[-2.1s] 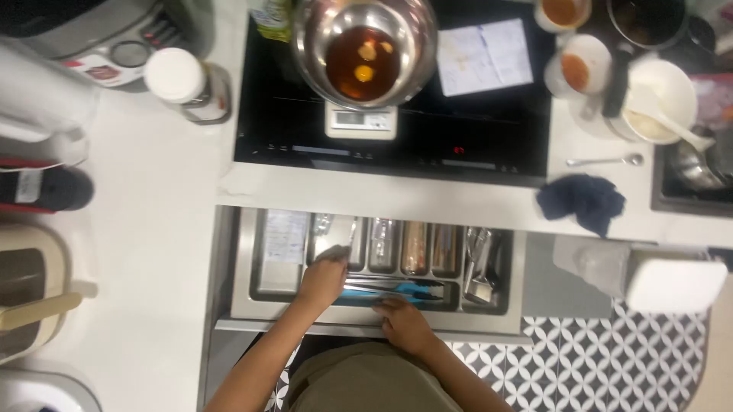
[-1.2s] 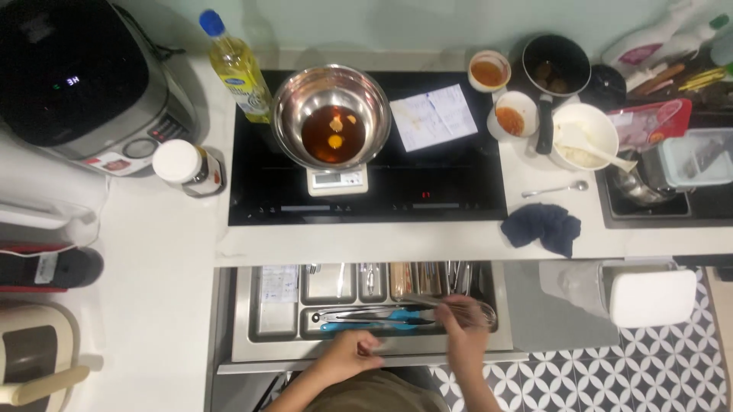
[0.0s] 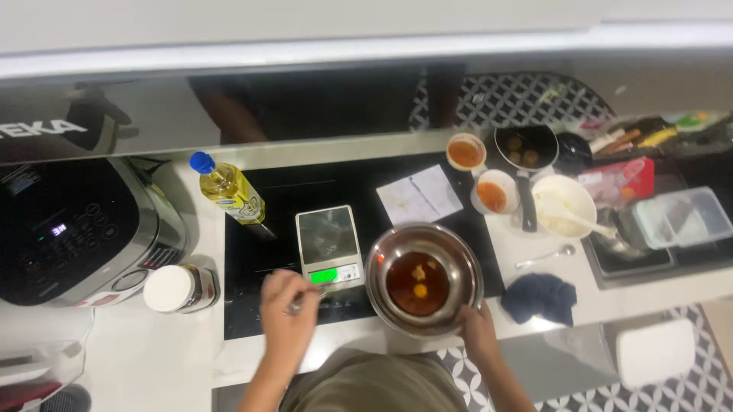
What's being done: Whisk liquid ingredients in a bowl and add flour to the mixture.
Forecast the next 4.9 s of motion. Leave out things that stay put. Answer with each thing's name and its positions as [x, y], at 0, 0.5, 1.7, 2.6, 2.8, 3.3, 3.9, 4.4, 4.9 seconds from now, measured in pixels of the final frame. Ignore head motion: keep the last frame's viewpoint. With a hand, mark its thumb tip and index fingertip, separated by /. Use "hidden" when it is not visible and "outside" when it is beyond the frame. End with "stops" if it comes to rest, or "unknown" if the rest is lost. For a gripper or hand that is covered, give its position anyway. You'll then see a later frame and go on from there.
steel mixing bowl: [424, 279] [429, 273] [433, 265] [411, 278] [391, 281] [370, 286] stops
metal wire whisk: [302, 300] [303, 341] [311, 340] [368, 301] [368, 308] [359, 299] [352, 289] [358, 295] [364, 285]
white digital kitchen scale: [329, 246] [329, 246] [330, 243] [317, 230] stops
left hand: [317, 289]/[316, 287] [352, 313]/[354, 270] [349, 308]/[350, 267] [364, 306]/[360, 300] [364, 306]/[360, 306] [362, 300]/[361, 301] [352, 288]/[353, 290] [355, 288]/[359, 296] [361, 279]/[365, 289]
right hand: [463, 314]/[462, 303] [465, 306]/[461, 292] [339, 264]/[339, 199] [456, 261]/[452, 243] [435, 277]/[433, 258] [412, 257]/[408, 239] [410, 272]/[414, 239] [411, 269]/[406, 237] [412, 268]/[406, 237]

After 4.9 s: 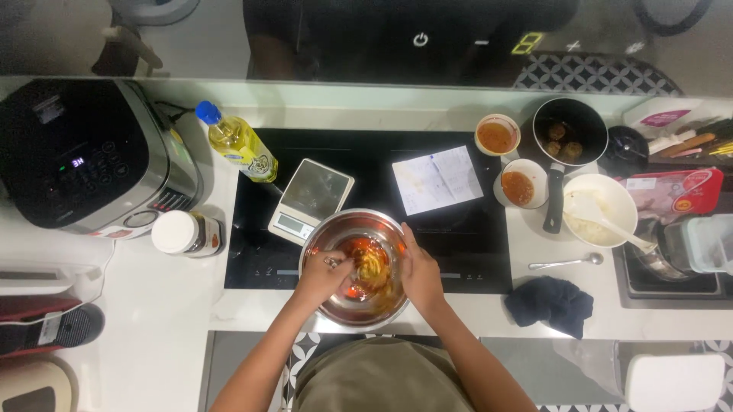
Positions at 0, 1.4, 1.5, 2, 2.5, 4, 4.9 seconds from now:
metal wire whisk: [353, 265] [351, 264] [337, 253] [342, 262] [350, 266] [331, 251] [345, 252]
left hand: [351, 259]/[354, 270] [352, 263]/[351, 268] [338, 249]/[339, 248] [345, 267]/[343, 272] [349, 257]/[350, 267] [334, 255]/[338, 254] [337, 239]/[336, 244]

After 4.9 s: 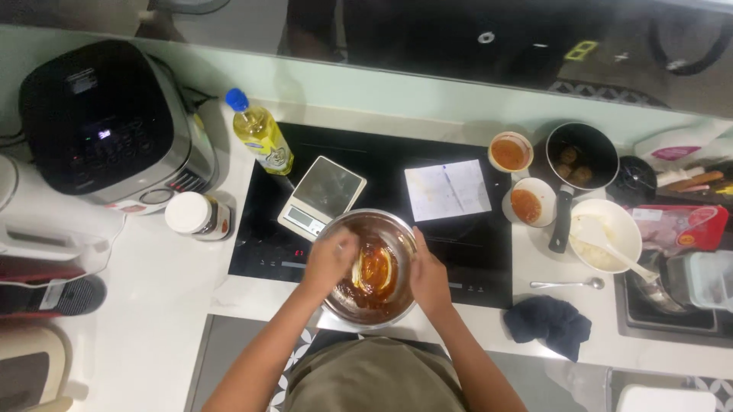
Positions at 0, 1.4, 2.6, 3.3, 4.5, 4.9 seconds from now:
steel mixing bowl: [369, 268] [466, 289] [476, 287] [501, 293] [504, 293] [498, 290]
metal wire whisk: [356, 251] [497, 287] [503, 290] [529, 299] stops
left hand: [349, 237]/[347, 242] [294, 293]/[260, 262] [291, 288]/[262, 264] [399, 318]/[396, 276] [397, 312]/[396, 275] [388, 294]/[379, 268]
right hand: [415, 258]/[417, 228] [502, 282]/[520, 258] [516, 284]/[510, 278] [545, 292]/[543, 286] stops

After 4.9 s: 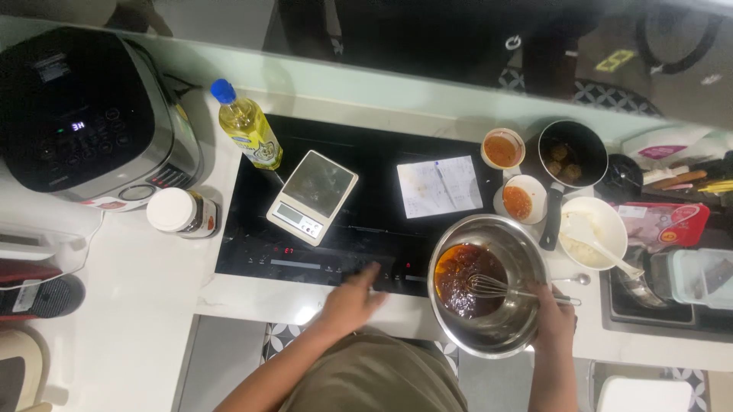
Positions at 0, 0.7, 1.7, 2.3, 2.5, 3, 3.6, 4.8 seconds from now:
steel mixing bowl: [488, 285] [357, 260] [354, 247] [387, 247] [364, 303] [369, 313] [481, 283] [482, 272]
metal wire whisk: [519, 293] [389, 259] [335, 253] [334, 269] [340, 323] [332, 341] [466, 296] [459, 246]
white digital kitchen scale: [313, 197] [323, 164] [331, 160] stops
left hand: [379, 290]/[369, 263] [293, 190]/[288, 186] [332, 255]/[332, 246] [328, 267]/[332, 253] [340, 332]/[337, 321] [332, 352]/[336, 338] [467, 303]/[459, 303] [456, 260]/[458, 265]
right hand: [536, 284]/[532, 281] [402, 245]/[400, 238] [395, 217]/[393, 206] [437, 238]/[439, 228] [413, 289]/[413, 279] [423, 323]/[424, 311] [534, 306]/[529, 302] [534, 263]/[531, 247]

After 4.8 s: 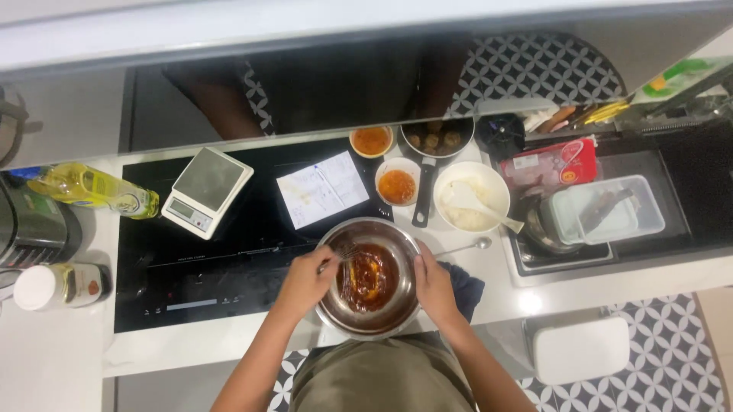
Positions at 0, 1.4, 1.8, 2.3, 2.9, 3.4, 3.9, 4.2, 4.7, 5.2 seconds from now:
metal wire whisk: [337, 256] [348, 278] [353, 278] [356, 280] [346, 271] [351, 281] [353, 268] [357, 274] [347, 265] [341, 264]
left hand: [334, 272]/[339, 276] [341, 267]/[343, 266] [357, 292]/[353, 296] [354, 275]/[356, 277] [344, 290]/[342, 297] [357, 285]/[356, 289] [345, 259]/[349, 261] [352, 266]/[354, 266] [340, 261]/[341, 259] [336, 269]/[338, 272]

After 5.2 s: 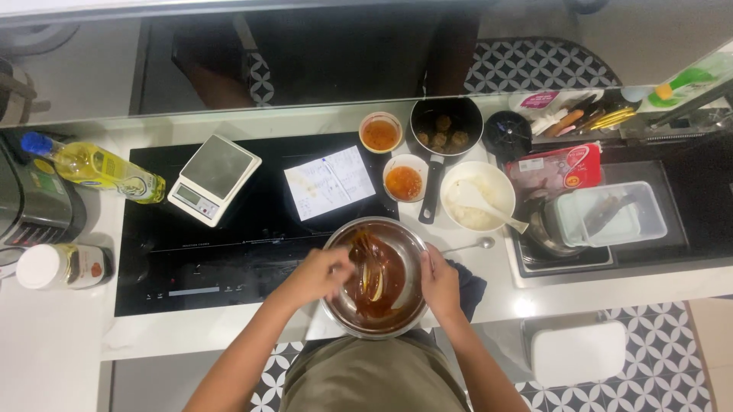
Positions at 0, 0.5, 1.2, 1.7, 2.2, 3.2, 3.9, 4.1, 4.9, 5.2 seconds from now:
metal wire whisk: [350, 256] [385, 277] [359, 280] [375, 268] [381, 288] [380, 283] [389, 281] [383, 291] stops
left hand: [345, 261]/[346, 264] [385, 279]/[376, 275] [358, 302]/[363, 292] [390, 309]/[390, 299] [386, 326]/[391, 319] [382, 298]/[380, 294] [393, 321]/[397, 313] [383, 326]/[386, 317] [382, 300]/[381, 294] [384, 305]/[385, 299]

